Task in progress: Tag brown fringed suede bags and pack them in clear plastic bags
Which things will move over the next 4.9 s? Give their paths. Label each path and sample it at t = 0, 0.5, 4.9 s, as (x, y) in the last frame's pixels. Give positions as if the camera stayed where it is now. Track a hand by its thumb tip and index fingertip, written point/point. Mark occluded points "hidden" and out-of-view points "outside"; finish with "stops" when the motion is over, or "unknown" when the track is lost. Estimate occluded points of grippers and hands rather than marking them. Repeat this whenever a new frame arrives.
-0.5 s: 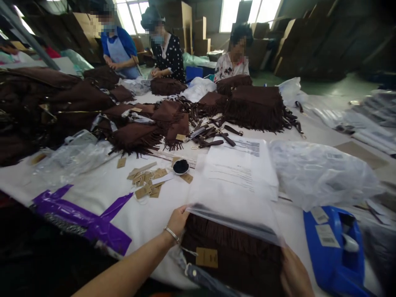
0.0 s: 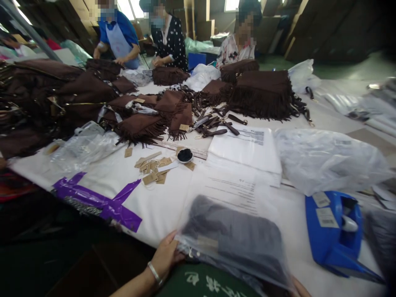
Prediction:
brown fringed suede bag: (232, 239) (239, 256) (237, 222)
clear plastic packing bag: (234, 231) (240, 252) (237, 228)
left hand: (185, 235)/(188, 232) (182, 264)/(187, 263) (185, 263)/(207, 256)

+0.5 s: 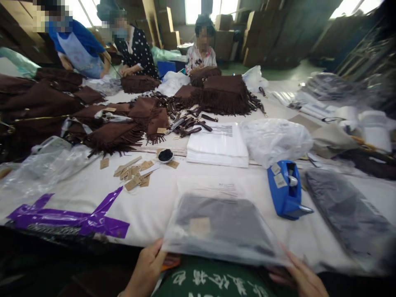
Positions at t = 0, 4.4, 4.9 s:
brown fringed suede bag: (220, 224) (219, 202) (219, 202)
clear plastic packing bag: (220, 221) (219, 208) (217, 204)
left hand: (172, 243)/(178, 244) (178, 251)/(196, 237) unknown

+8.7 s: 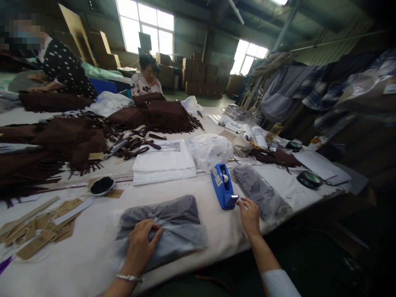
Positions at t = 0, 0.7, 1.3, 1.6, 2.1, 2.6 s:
clear plastic packing bag: (162, 231) (161, 236) (156, 235) (156, 235) (160, 234) (151, 235)
piece of clear tape: (236, 197) (237, 210) (175, 213) (177, 226) hidden hidden
left hand: (163, 230)/(158, 230) (161, 231)/(157, 232) (159, 232)/(157, 232) (160, 232)/(157, 232) (160, 232)/(157, 232) (154, 244)/(158, 236)
right hand: (241, 200)/(238, 202) (237, 206)/(243, 192) (181, 219)/(175, 207) (179, 234)/(184, 230) (183, 206)/(187, 205) (174, 233)/(170, 219)

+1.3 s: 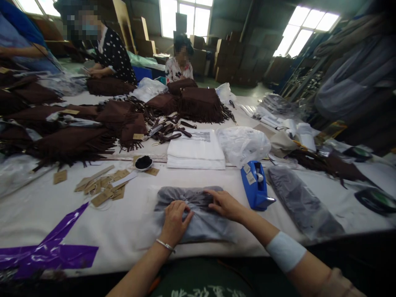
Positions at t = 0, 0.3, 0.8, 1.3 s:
piece of clear tape: (207, 200) (208, 212) hidden hidden
left hand: (192, 213)/(189, 212) (192, 213)/(189, 212) (193, 214)/(190, 212) (192, 223)/(196, 217)
right hand: (212, 207)/(206, 194) (210, 220)/(214, 217) (215, 195)/(217, 195) (212, 219)/(206, 205)

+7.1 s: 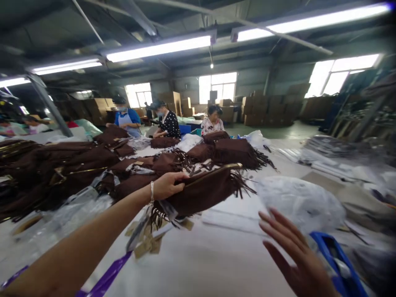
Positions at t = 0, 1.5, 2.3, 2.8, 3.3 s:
brown fringed suede bag: (203, 191) (237, 271) outside outside outside
left hand: (185, 189)/(191, 184) (196, 291)/(213, 282) (198, 286)/(197, 279) (178, 271)/(178, 267) outside
right hand: (268, 247)/(258, 223) outside outside/(226, 282) outside outside

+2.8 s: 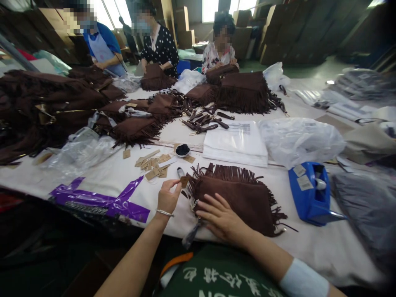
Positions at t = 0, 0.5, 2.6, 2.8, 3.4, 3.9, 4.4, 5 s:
brown fringed suede bag: (235, 204) (235, 205) hidden (238, 206) (241, 202) (227, 191) (238, 193) (238, 195)
left hand: (181, 185)/(181, 183) (173, 204)/(173, 199) unknown

